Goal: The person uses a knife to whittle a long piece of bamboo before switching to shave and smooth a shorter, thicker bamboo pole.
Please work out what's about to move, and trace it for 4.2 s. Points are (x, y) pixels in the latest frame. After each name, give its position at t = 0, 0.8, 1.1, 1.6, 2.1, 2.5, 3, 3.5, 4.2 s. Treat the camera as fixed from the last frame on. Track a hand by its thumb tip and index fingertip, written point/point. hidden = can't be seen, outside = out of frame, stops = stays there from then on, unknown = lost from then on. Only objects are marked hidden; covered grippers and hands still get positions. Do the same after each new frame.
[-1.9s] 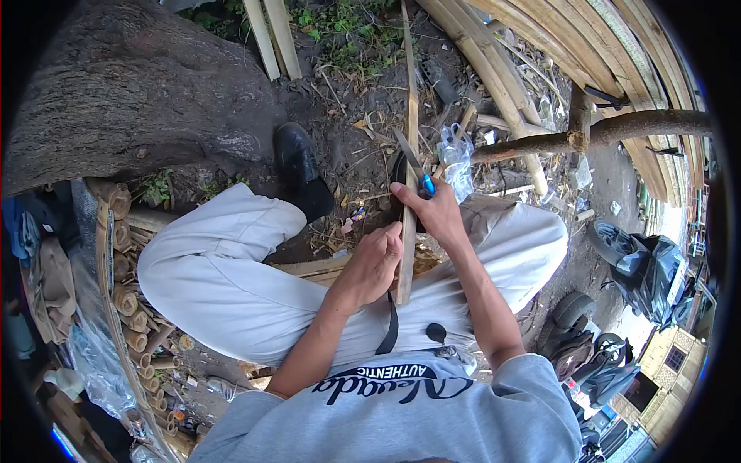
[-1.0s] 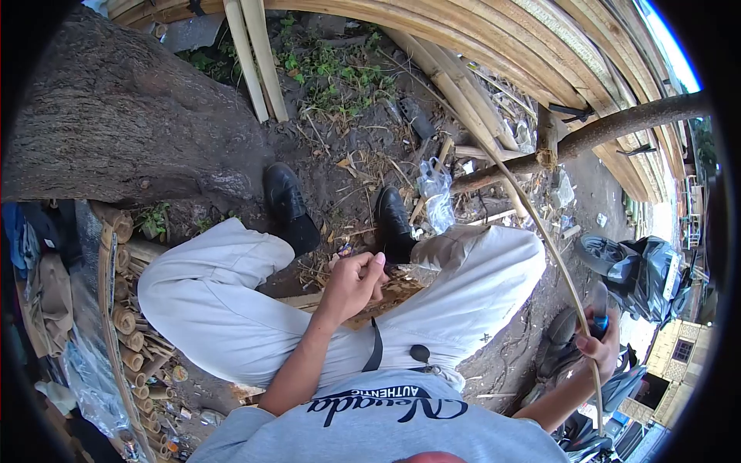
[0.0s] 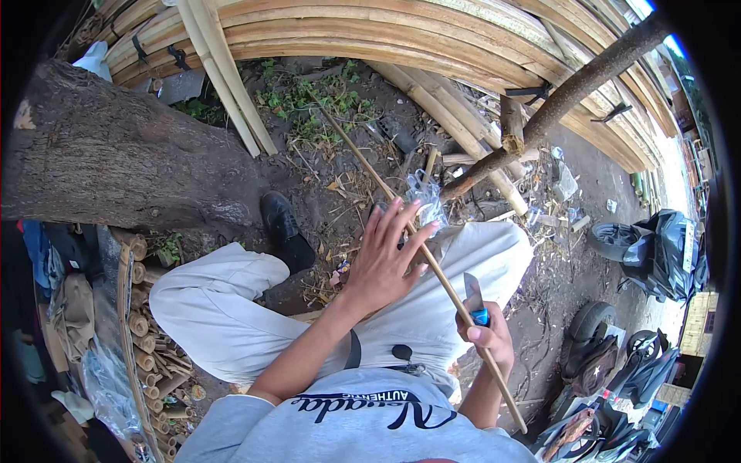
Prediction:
long bamboo strip: (419, 243) (581, 276) (551, 278) (509, 150) (189, 228) (168, 273) (211, 236) (277, 217) (285, 209)
knife with blue handle: (477, 307) (568, 352) (536, 340) (440, 216) (405, 201) (487, 188) (629, 283) (613, 303) (579, 337)
left hand: (428, 262)/(422, 221) (596, 339)/(598, 327) (577, 335)/(586, 319) (598, 62)/(553, 76) (78, 204)/(92, 242) (84, 275)/(96, 299) (145, 243)/(150, 257) (231, 212)/(235, 206) (235, 207)/(244, 194)
right hand: (469, 334)/(462, 326) (576, 356)/(564, 352) (545, 321)/(534, 339) (420, 218)/(421, 222) (405, 208)/(410, 207) (484, 192)/(491, 200) (624, 278)/(619, 288) (629, 340)/(631, 346) (568, 341)/(582, 352)

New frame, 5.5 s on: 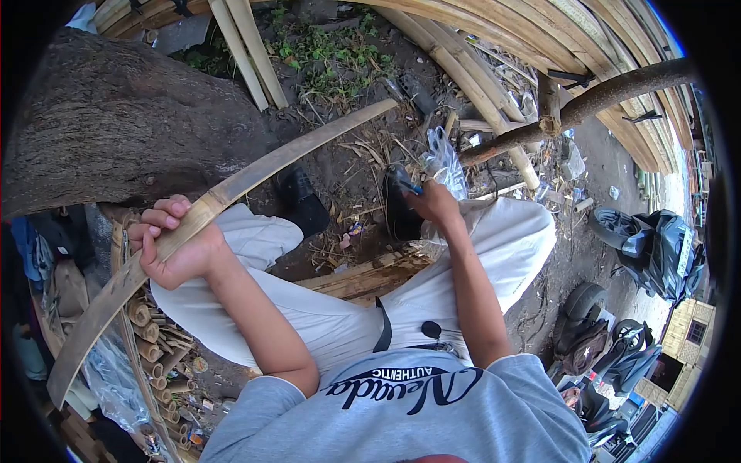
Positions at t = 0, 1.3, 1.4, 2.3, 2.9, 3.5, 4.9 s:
long bamboo strip: (212, 203) (247, 200) (249, 207) (442, 68) (343, 12) hidden (319, 221)
knife with blue handle: (411, 186) (601, 264) (591, 233) (423, 156) (454, 150) (490, 154) (353, 169)
left hand: (143, 235)/(152, 233) (168, 241)/(174, 231) (171, 246)/(178, 232) outside (325, 19)/(377, 51) unknown
right hand: (404, 197)/(423, 200) (591, 261)/(591, 275) (584, 228)/(579, 247) (385, 155)/(404, 142) (425, 146)/(430, 131) (471, 141)/(464, 141) (346, 182)/(338, 164)

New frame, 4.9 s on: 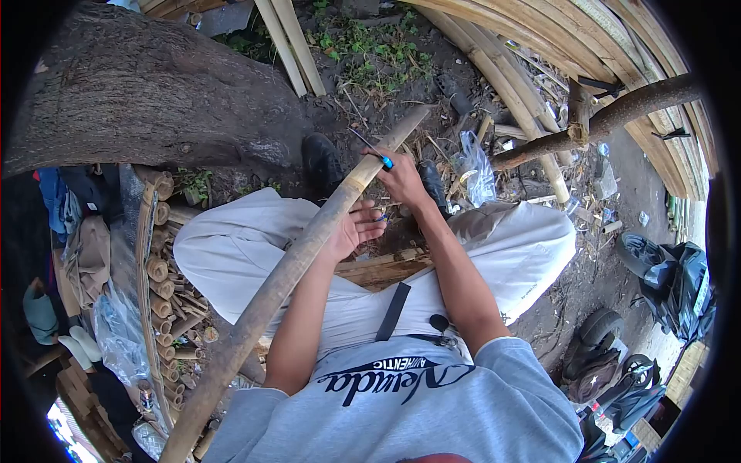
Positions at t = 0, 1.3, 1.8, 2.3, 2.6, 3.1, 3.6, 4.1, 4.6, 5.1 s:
knife with blue handle: (379, 156) (386, 181) (381, 181) (396, 168) (402, 155) (408, 149) (377, 178) (410, 147) (383, 170) (393, 162)
left hand: (353, 194)/(371, 205) (355, 187)/(370, 197) (355, 180)/(371, 191) (353, 174)/(369, 185) (355, 169)/(371, 182) (353, 170)/(369, 182) (345, 172)/(363, 182) (353, 170)/(368, 182) stops
right hand: (370, 167)/(365, 150) (392, 185)/(399, 189) (390, 187)/(395, 193) (400, 175)/(404, 178) (407, 162)/(411, 169) (409, 151)/(412, 159) (379, 179)/(387, 180) (411, 153)/(414, 158) (387, 174)/(393, 177) (401, 165)/(403, 171)

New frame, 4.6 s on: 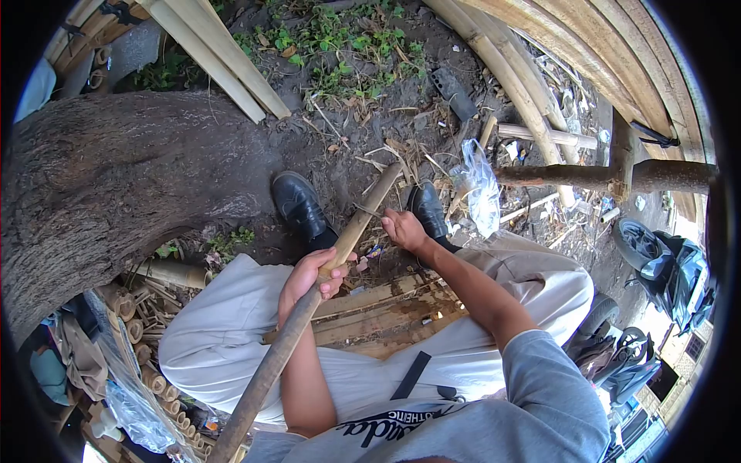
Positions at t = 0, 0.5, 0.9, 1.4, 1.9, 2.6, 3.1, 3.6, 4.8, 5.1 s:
long bamboo strip: (326, 272) (333, 274) (337, 276) (334, 282) (333, 282) (347, 276) (364, 288) (347, 301) (335, 354) (338, 358)
knife with blue handle: (374, 213) (386, 200) (394, 185) (390, 181) (400, 175) (407, 176) (445, 167) (436, 186) (410, 244) (446, 181)
left hand: (334, 247)/(356, 256) (341, 247)/(361, 257) (343, 251)/(360, 262) (346, 255)/(358, 266) (348, 253)/(354, 269) (360, 265)/(364, 271) (371, 254)/(385, 277) (323, 244)/(377, 274) (379, 278)/(400, 291) (386, 285)/(399, 295)
right hand: (381, 219)/(388, 219) (396, 206)/(399, 208) (398, 185)/(405, 194) (392, 183)/(402, 185) (408, 180)/(421, 188) (415, 179)/(422, 186) (448, 162)/(441, 183) (414, 187)/(414, 210) (419, 251)/(439, 253) (445, 191)/(456, 202)

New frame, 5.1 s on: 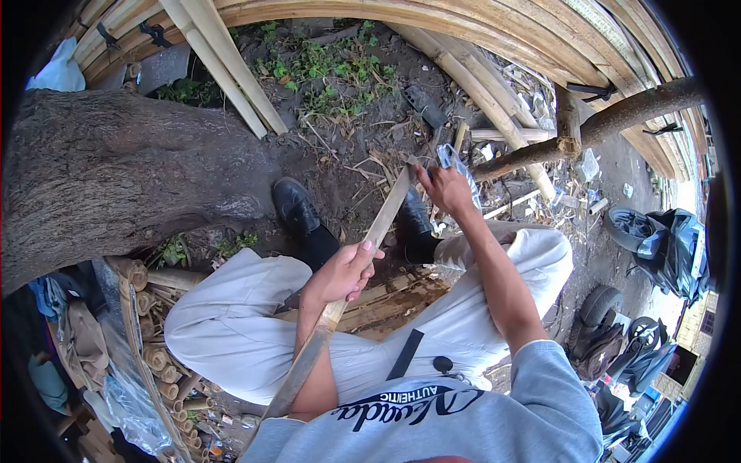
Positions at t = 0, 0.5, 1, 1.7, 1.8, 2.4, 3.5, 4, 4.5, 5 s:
knife with blue handle: (415, 166) (417, 169) (393, 204) (399, 192) (412, 179) (433, 160) (397, 211) (411, 170) (423, 157) (409, 168)
right hand: (414, 172)/(427, 185) (422, 178)/(422, 171) (400, 199)/(417, 209) (401, 199)/(420, 208) (412, 183)/(427, 194) (430, 167)/(441, 180) (401, 206)/(419, 210) (411, 180)/(423, 190) (419, 169)/(428, 183) (415, 179)/(421, 191)

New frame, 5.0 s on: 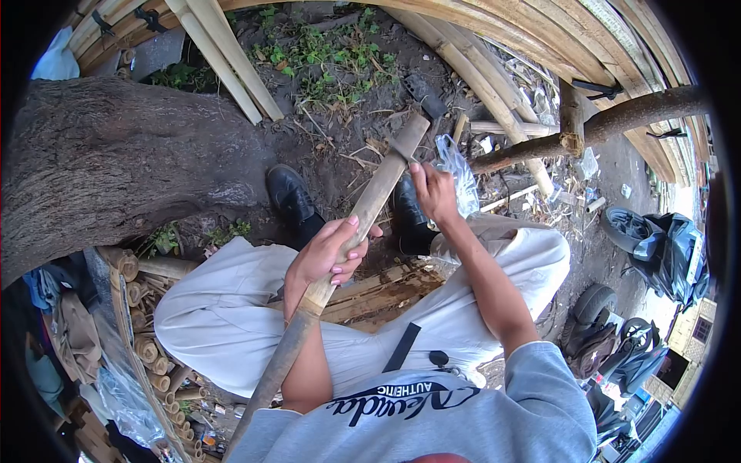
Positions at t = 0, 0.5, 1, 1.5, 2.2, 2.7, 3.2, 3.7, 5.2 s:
knife with blue handle: (408, 157) (387, 183) (386, 189) (390, 180) (409, 172) (410, 177) (386, 195) (377, 210) (411, 152)
left hand: (354, 215)/(377, 237) (353, 215)/(377, 237) (357, 217)/(378, 238) (360, 220)/(380, 239) (366, 230)/(377, 249) (369, 231)/(378, 250) (362, 223)/(375, 242) (353, 219)/(376, 238) (344, 214)/(372, 234)
right hand: (413, 168)/(419, 181) (396, 185)/(409, 191) (390, 190)/(404, 197) (393, 183)/(399, 188) (404, 179)/(421, 190) (415, 186)/(421, 187) (394, 196)/(405, 204) (386, 210)/(399, 218) (412, 165)/(423, 177)

